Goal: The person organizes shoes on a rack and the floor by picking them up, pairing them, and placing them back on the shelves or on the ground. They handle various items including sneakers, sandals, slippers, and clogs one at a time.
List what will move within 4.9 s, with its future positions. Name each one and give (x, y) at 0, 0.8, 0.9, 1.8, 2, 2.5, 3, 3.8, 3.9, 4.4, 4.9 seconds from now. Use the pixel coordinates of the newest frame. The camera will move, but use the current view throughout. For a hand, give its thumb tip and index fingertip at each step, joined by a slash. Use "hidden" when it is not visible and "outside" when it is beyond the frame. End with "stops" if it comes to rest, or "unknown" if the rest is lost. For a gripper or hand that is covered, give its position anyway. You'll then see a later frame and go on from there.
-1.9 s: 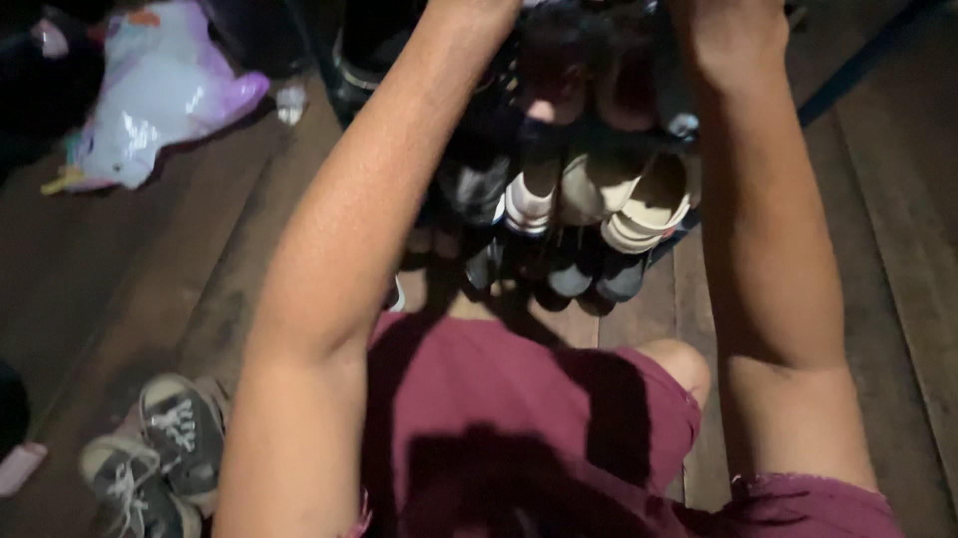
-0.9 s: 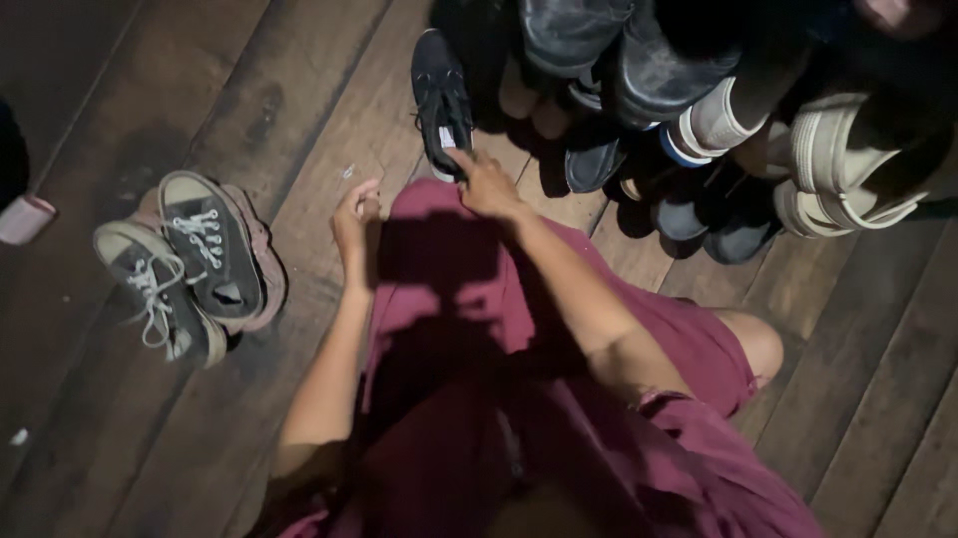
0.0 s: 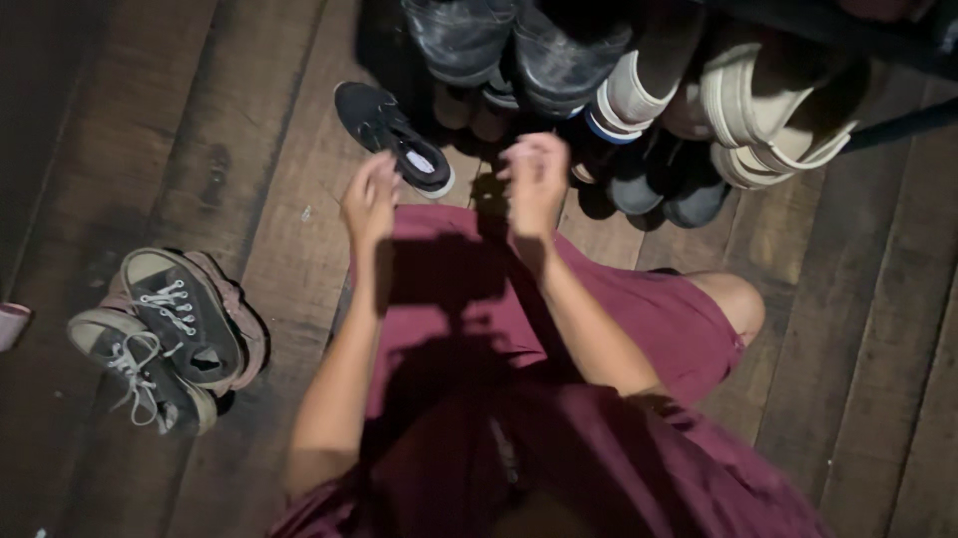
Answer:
black lace-up shoe: (457, 33) (457, 37) (459, 48) (312, 192) (266, 181) (256, 175) (261, 176) (266, 166) stops
black lace-up shoe: (569, 52) (568, 57) (569, 67) (429, 183) (365, 161) (320, 151) (321, 149) (316, 136) stops
white sneaker: (644, 75) (644, 75) (644, 75) (644, 75) (644, 75) (644, 75) (644, 75) (644, 75) (644, 75) (644, 75) (641, 95)
pair of cream clogs: (771, 112) (771, 112) (771, 112) (771, 112) (771, 112) (771, 112) (771, 112) (771, 112) (771, 112) (771, 112) (726, 128)
left hand: (384, 167)/(386, 154) (437, 53)/(442, 43) (437, 68)/(439, 57) (308, 281)/(305, 269) (275, 253)/(270, 237) (270, 230)/(263, 221) (292, 235)/(291, 235) (381, 183)/(368, 165) (463, 170)/(449, 142) (650, 146)/(648, 91) (640, 135)/(629, 119)
right hand: (519, 148)/(521, 137) (584, 91)/(578, 88) (581, 111)/(578, 102) (485, 291)/(482, 252) (426, 232)/(422, 205) (368, 189)/(365, 182) (371, 197)/(372, 186) (624, 199)/(632, 182) (708, 205)/(730, 194) (784, 98)/(839, 66) (793, 86)/(798, 91)

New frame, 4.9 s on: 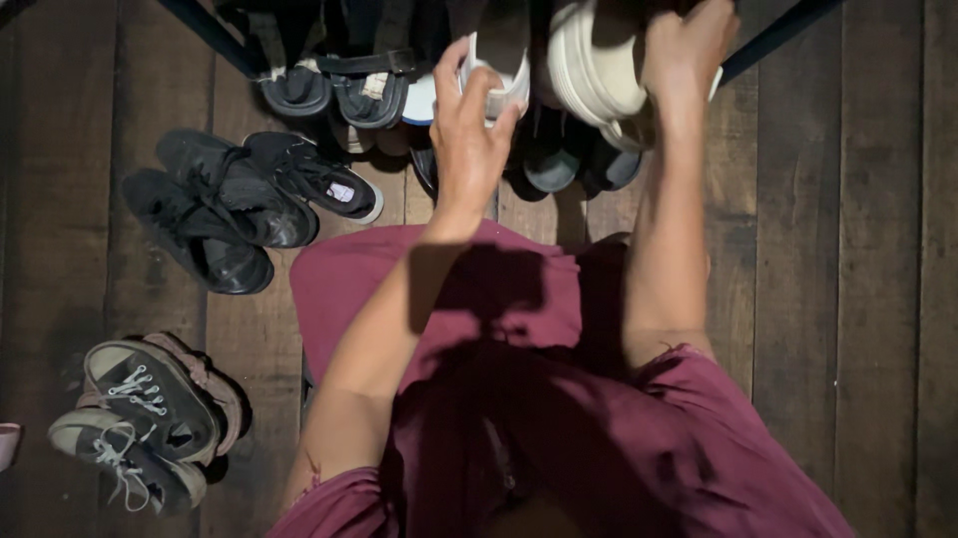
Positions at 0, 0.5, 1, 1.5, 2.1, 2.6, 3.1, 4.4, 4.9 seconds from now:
white sneaker: (497, 63) (483, 81) (467, 87) (372, 133) (107, 199) (96, 196) (111, 216) (97, 240) (97, 240)
pair of cream clogs: (614, 67) (621, 78) (625, 106) (496, 215) (232, 239) (200, 163) (190, 162) (174, 179) (174, 179)
white sneaker: hidden hidden hidden (554, 66) (554, 66) (554, 66) (554, 66) (421, 174) (378, 225)
left hand: (516, 102)/(495, 90) (506, 138)/(484, 127) (492, 157)/(470, 141) (388, 267)/(376, 240) (212, 328)/(190, 334) (198, 267)/(177, 264) (212, 266)/(152, 251) (274, 262)/(253, 251) (313, 258)/(300, 246)
right hand: (668, 5)/(678, 8) (669, 26)/(692, 21) (652, 92)/(676, 44) (538, 244)/(555, 210) (315, 243)/(275, 203) (224, 171)/(202, 135) (255, 207)/(232, 166) (538, 261)/(551, 237) (486, 235)/(471, 219)

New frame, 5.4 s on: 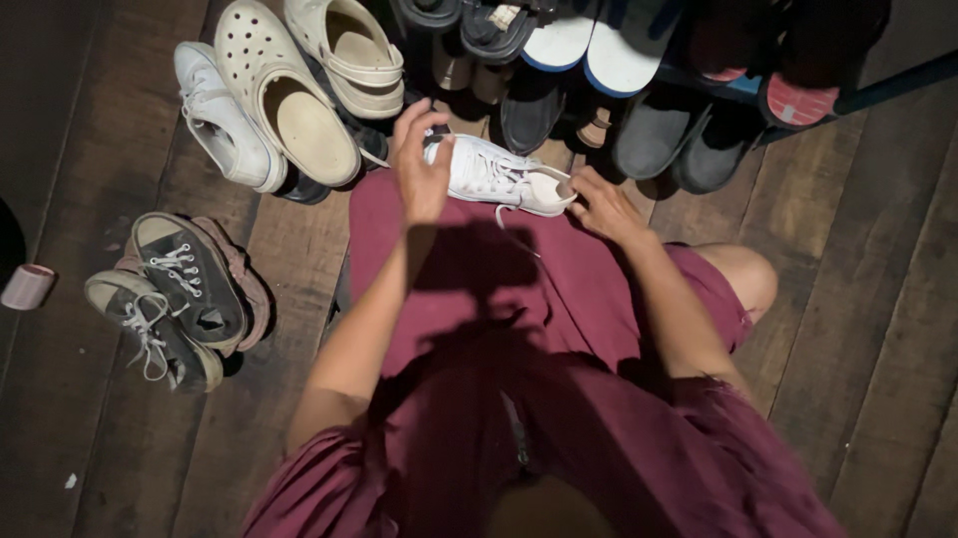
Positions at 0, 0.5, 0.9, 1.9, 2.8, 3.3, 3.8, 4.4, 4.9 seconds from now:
white sneaker: (501, 175) (522, 175) (522, 175) (496, 221) (464, 183) stops
woven black-strap sandal: (428, 12) (428, 12) (428, 12) hidden outside outside outside outside outside
woven black-strap sandal: (500, 27) (500, 27) (500, 27) (500, 27) (500, 27) (500, 27) outside outside (466, 5)
white and blue flip-flop: (560, 36) (560, 36) (560, 36) (560, 36) (560, 36) (560, 36) (560, 36) (537, 18) (516, 2)
white and blue flip-flop: (629, 48) (629, 48) (629, 48) (629, 48) (595, 3) outside (571, 2) (578, 33) (578, 33)
left hand: (451, 141)/(445, 119) (409, 170)/(403, 152) (406, 211)/(400, 196) (442, 207)/(457, 180) outside outside (443, 7)/(434, 0) (455, 33)/(419, 16) (453, 41)/outside
right hand: (570, 206)/(568, 191) (679, 263)/(698, 244) (772, 217)/(794, 224) (791, 234)/(791, 236) (554, 8)/(513, 18) (584, 13)/(555, 21) (547, 24)/(537, 29) (535, 39)/(529, 30) (513, 33)/(503, 27)

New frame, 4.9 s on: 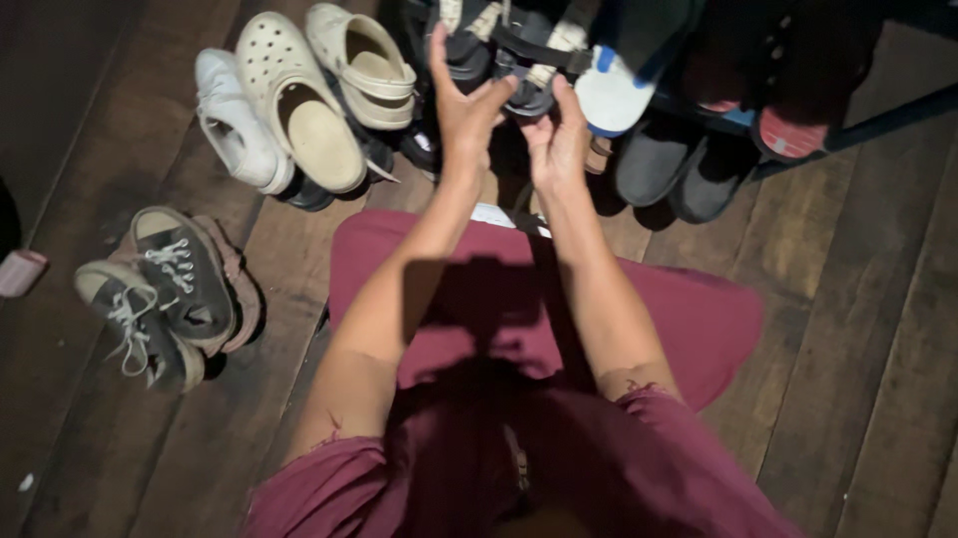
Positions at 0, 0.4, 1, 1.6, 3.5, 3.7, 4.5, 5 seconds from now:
woven black-strap sandal: (467, 37) (439, 80) (294, 159) (258, 142) stops
woven black-strap sandal: (542, 52) (526, 83) (368, 152) (319, 118) (327, 124) stops
white and blue flip-flop: (586, 44) (588, 39) (402, 69) (324, 49) (312, 38) stops
white and blue flip-flop: (626, 72) (626, 72) (626, 72) (626, 72) (615, 114) (564, 146) (416, 184) (413, 185)
red striped flip-flop: (721, 81) (721, 81) (721, 81) (721, 81) (700, 119) (666, 144) (464, 186) (459, 181)
red striped flip-flop: (793, 120) (793, 120) (793, 120) (793, 120) hidden (744, 100) (513, 144) (509, 150)
left hand: (511, 81)/(442, 23) (487, 157)/(423, 108) (380, 256)/(315, 240) (358, 216)/(293, 207) (586, 162)/(567, 128) (528, 224)/(507, 191) (437, 251)/(418, 230) (478, 258)/(450, 233)
right hand: (563, 79)/(551, 72) (535, 145)/(554, 110) (416, 234)/(423, 194) (376, 170)/(384, 137) (792, 64)/(802, 57) (740, 120)/(746, 98) (505, 189)/(503, 175) (497, 187)/(501, 173)

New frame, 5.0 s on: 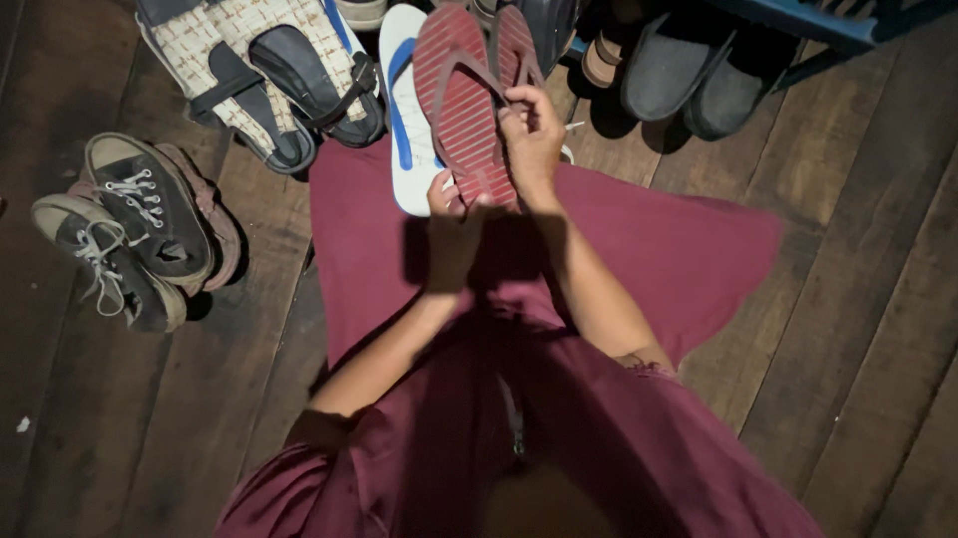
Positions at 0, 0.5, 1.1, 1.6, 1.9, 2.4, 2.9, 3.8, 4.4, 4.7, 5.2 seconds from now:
red striped flip-flop: (463, 108) (457, 113) (483, 99) (731, 15) (734, 17) (756, 3) outside outside outside outside outside
red striped flip-flop: (518, 67) (522, 106) (589, 129) (846, 53) (831, 58) (840, 40) (867, 21) (883, 26) (860, 20) (870, 14) (870, 14)
left hand: (482, 196)/(450, 168) (480, 200)/(451, 172) (478, 205)/(463, 167) (702, 58)/(689, 4) (707, 47)/(672, 12) (726, 31)/(727, 23) (769, 4)/outside (808, 23)/outside (786, 23)/outside (607, 126)/(585, 86) (401, 195)/(393, 179)
right hand: (502, 112)/(507, 95) (548, 147)/(551, 135) (625, 179)/(624, 159) (887, 48)/(873, 38) (872, 86)/(855, 77) (850, 74)/(828, 84) (880, 52)/(844, 61) (882, 55)/(854, 75) (878, 53)/(836, 64) (720, 102)/(712, 101) (448, 185)/(447, 175)

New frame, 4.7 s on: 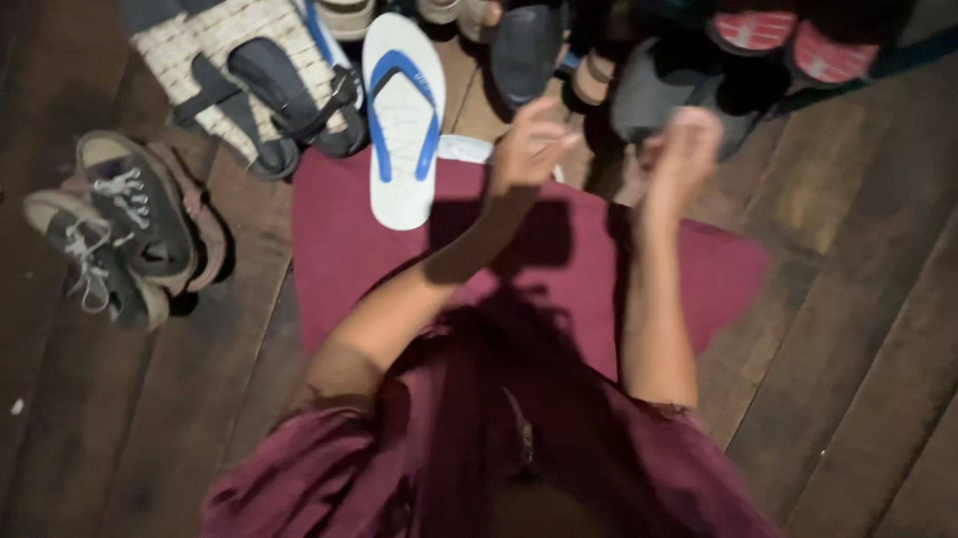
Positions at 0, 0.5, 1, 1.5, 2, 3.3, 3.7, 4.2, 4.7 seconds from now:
woven black-strap sandal: (207, 87) (207, 87) (207, 87) (182, 104) (185, 80) stops
white and blue flip-flop: (322, 37) (322, 37) (322, 37) (322, 37) (322, 37) (278, 19) (341, 14) outside outside
white and blue flip-flop: (403, 120) (387, 120) (446, 121) (454, 136) (462, 128) (458, 123) (486, 99) (645, 18) outside
left hand: (572, 138)/(552, 98) (368, 200)/(360, 184) (354, 164)/(351, 154) (284, 132)/(276, 126) (410, 137)/(395, 105) (321, 76)/(315, 64) (411, 114)/(362, 93) (507, 76)/(459, 40) outside
right hand: (682, 119)/(676, 118) (417, 191)/(418, 181) (476, 198)/(473, 165) (484, 207)/(482, 172) (487, 202)/(487, 167) (494, 195)/(488, 161) (521, 191)/(514, 155) (640, 99)/(643, 59) (662, 20)/outside

